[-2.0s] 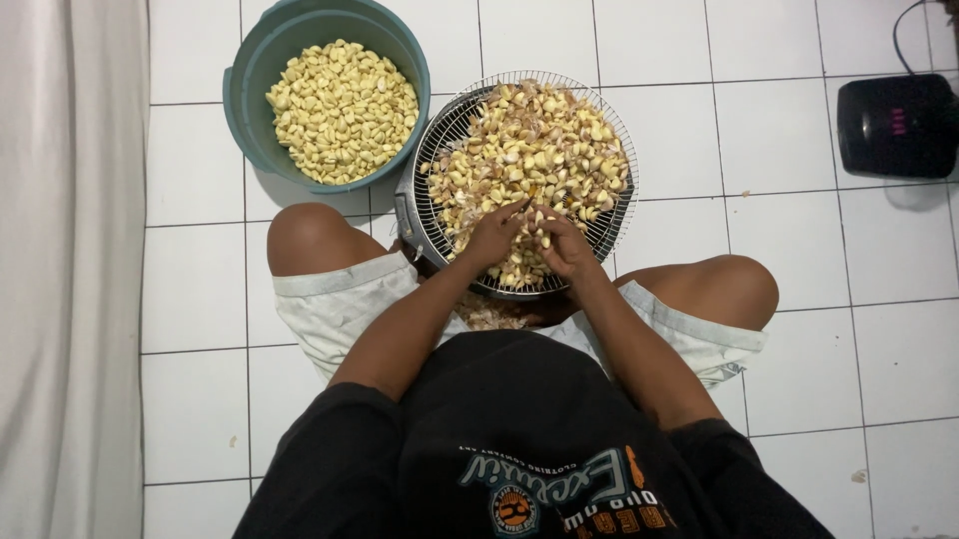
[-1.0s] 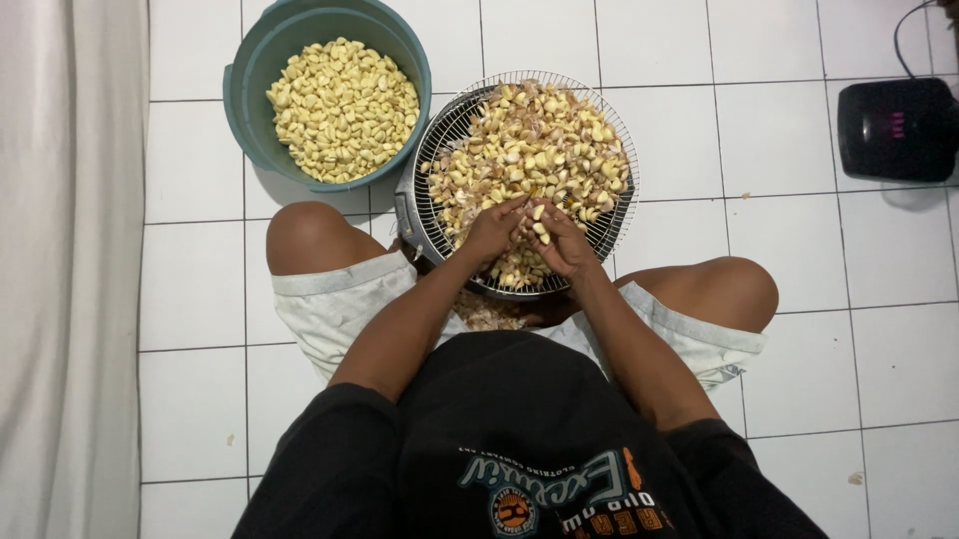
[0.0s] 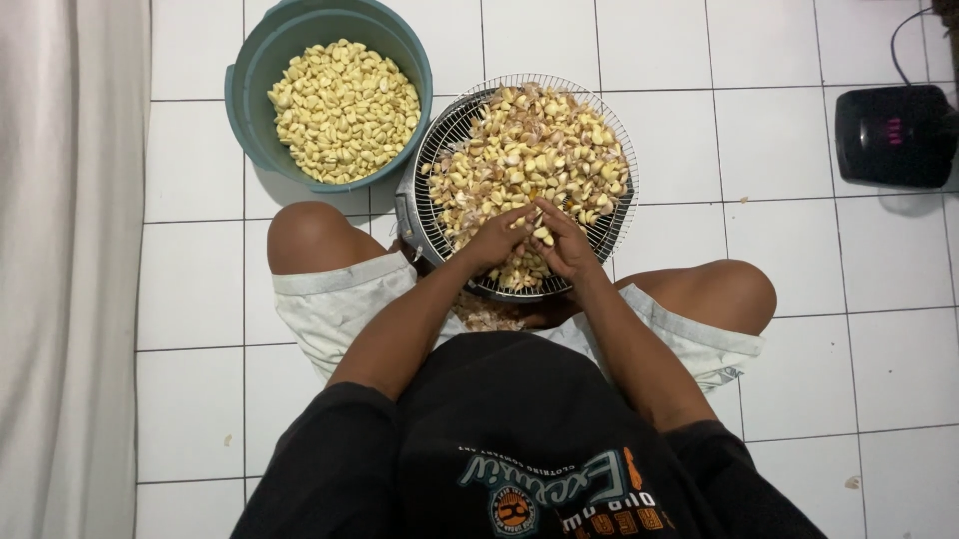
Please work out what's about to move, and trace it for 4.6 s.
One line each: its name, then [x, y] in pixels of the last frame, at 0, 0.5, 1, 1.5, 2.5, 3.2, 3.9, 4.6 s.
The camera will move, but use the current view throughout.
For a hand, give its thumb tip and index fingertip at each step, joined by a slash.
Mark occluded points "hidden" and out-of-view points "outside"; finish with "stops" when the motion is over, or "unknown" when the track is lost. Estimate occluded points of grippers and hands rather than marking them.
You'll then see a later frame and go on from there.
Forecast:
small dark paring knife: [526, 214] [502, 221] [489, 229] [452, 195] [529, 227] [538, 223] [538, 219] [534, 213]
handful of peeled garlic cloves: [544, 235] [550, 236] [494, 219] hidden hidden hidden hidden hidden
left hand: [528, 228]/[528, 205] [515, 230]/[509, 236] [495, 198]/[495, 206] [422, 161]/[443, 168] [529, 240]/[529, 218] [536, 236]/[537, 209] [532, 233]/[536, 208] [528, 223]/[532, 211]
right hand: [544, 214]/[537, 200] [554, 217]/[547, 212] [530, 213]/[525, 198] [528, 276]/[533, 265] [546, 221]/[540, 219] [542, 219]/[540, 203] [544, 212]/[540, 204] [541, 216]/[537, 215]

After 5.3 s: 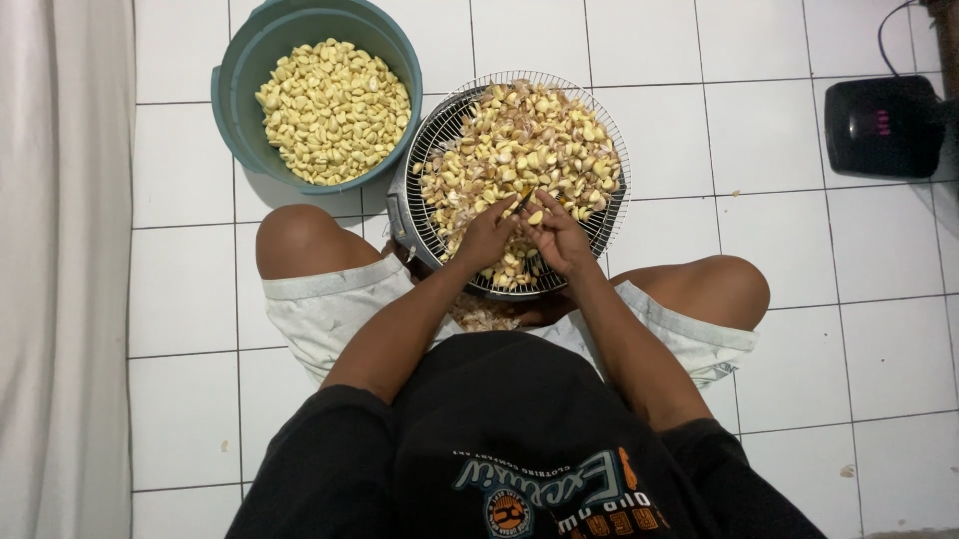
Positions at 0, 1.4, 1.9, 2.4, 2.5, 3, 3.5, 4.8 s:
small dark paring knife: [521, 204] [508, 203] [516, 215] [529, 218] [528, 218] [503, 210] [506, 242] [511, 229]
handful of peeled garlic cloves: [535, 217] hidden hidden hidden hidden [528, 234] [558, 236] [544, 239]
left hand: [516, 215]/[517, 194] [506, 217]/[506, 203] [514, 232]/[514, 215] [526, 234]/[529, 210] [526, 234]/[528, 212] [504, 217]/[507, 203] [506, 256]/[507, 232] [505, 244]/[513, 221]
right hand: [540, 216]/[536, 191] [528, 272]/[535, 267] [519, 234]/[522, 231] [525, 223]/[524, 219] [525, 223]/[527, 222] [530, 214]/[523, 215] [561, 216]/[554, 216] [544, 221]/[544, 217]

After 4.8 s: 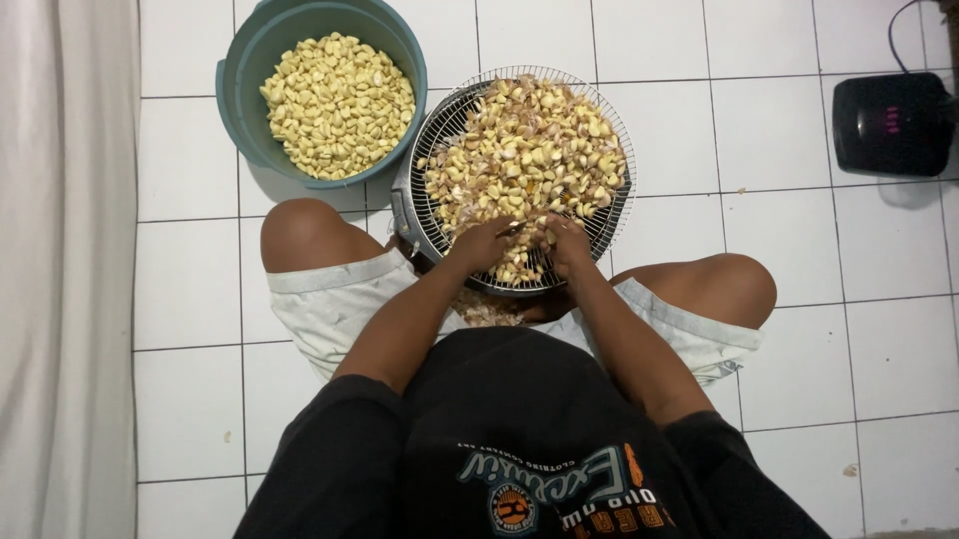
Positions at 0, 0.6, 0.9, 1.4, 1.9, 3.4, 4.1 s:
small dark paring knife: [514, 226] [530, 220] [523, 215] hidden hidden [480, 246] hidden
left hand: [507, 241]/[516, 218] [530, 233]/[535, 212] [523, 229]/[528, 213] [498, 263]/[501, 231] [497, 239]/[499, 218] [501, 215]/[508, 209] [509, 244]/[514, 238]
right hand: [547, 218]/[547, 214] [536, 219]/[533, 216] [531, 220]/[531, 217] [544, 218]/[548, 211] [547, 224]/[549, 217] [516, 224]/[520, 216] [524, 254]/[523, 257]

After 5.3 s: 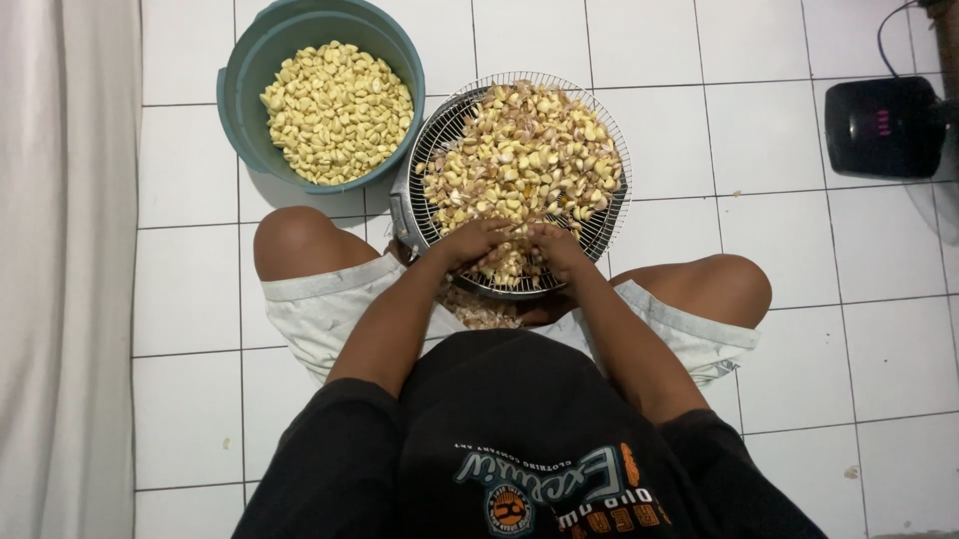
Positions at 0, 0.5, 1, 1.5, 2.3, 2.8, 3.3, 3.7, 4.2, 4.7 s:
small dark paring knife: [477, 262] hidden hidden hidden hidden hidden hidden hidden [528, 216] [528, 215]
left hand: [505, 236]/[507, 225] [513, 231]/[519, 221] [513, 231]/[521, 221] [518, 230]/[522, 220] [520, 220]/[520, 209] [522, 222]/[526, 210] [518, 220]/[521, 210] [520, 222]/[523, 209] stops
right hand: [528, 235]/[525, 233] [525, 226]/[525, 226] [526, 224]/[528, 224] [520, 229]/[527, 225] [530, 216]/[532, 209] stops

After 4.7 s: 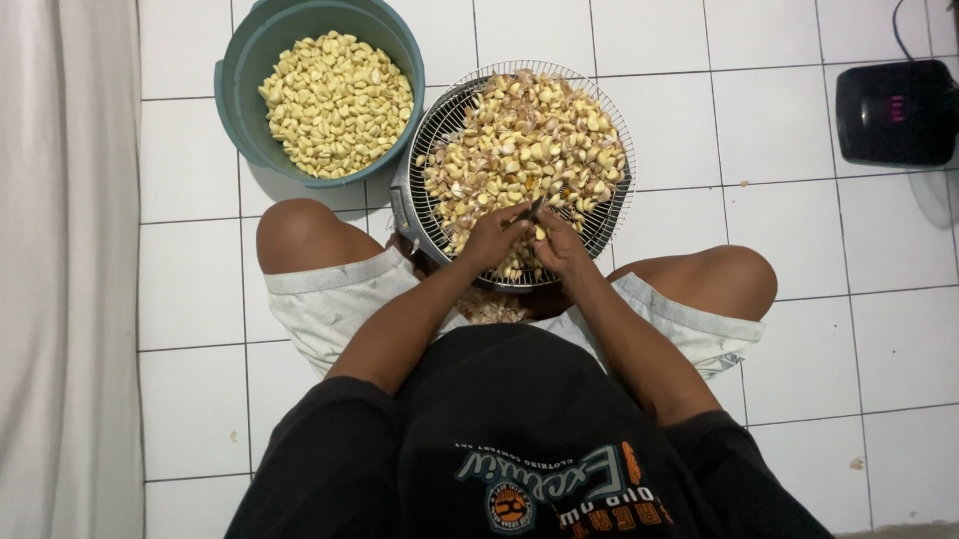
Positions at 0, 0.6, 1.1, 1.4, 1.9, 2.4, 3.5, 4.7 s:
left hand: [527, 221]/[528, 202] [520, 211]/[520, 198] [507, 323]/[498, 322] [495, 322]/[505, 319] [496, 301]/[487, 307] [514, 226]/[522, 206] [525, 223]/[531, 204] [523, 225]/[528, 204]
right hand: [536, 211]/[530, 201] [531, 212]/[530, 196] [527, 241]/[528, 239] [510, 276]/[509, 272] [516, 279]/[517, 277] [527, 210]/[523, 210] [534, 210]/[530, 208] [530, 216]/[519, 214]

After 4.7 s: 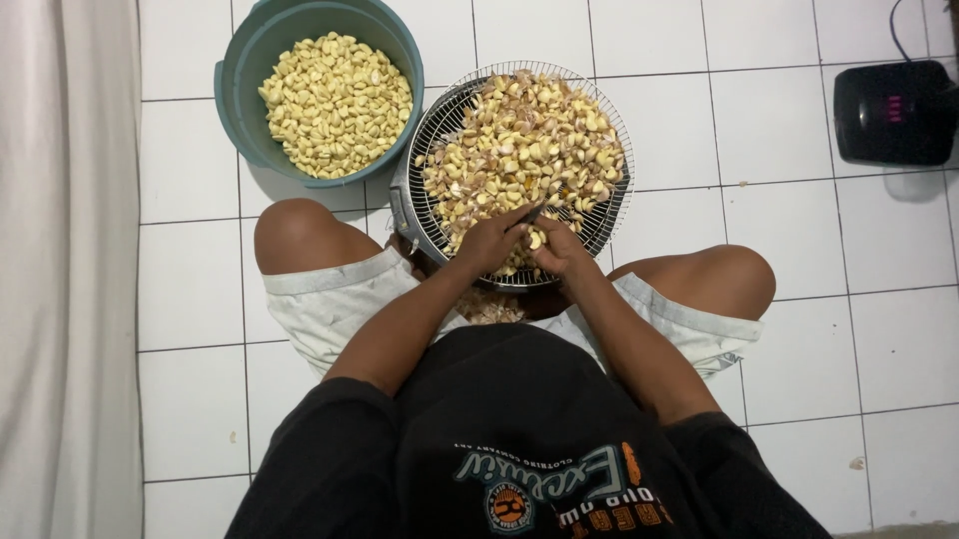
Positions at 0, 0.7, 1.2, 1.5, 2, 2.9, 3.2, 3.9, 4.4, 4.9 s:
small dark paring knife: [532, 214] [527, 208] [526, 199] [527, 206] hidden hidden hidden [505, 228] stops
left hand: [524, 225]/[529, 204] [523, 223]/[527, 200] [517, 212]/[524, 197] [519, 214]/[526, 200] [521, 212]/[527, 199] [514, 315]/[508, 320] [496, 323]/[496, 322] [501, 245]/[500, 225] [504, 240]/[505, 227] [506, 243]/[508, 230]
right hand: [530, 216]/[520, 214] [528, 214]/[534, 204] [538, 205]/[534, 200] [536, 203]/[531, 201] [542, 201]/[533, 201] [542, 226]/[542, 222] [537, 270]/[533, 268] [538, 241]/[540, 240] [536, 270]/[543, 264] [532, 253]/[534, 257]

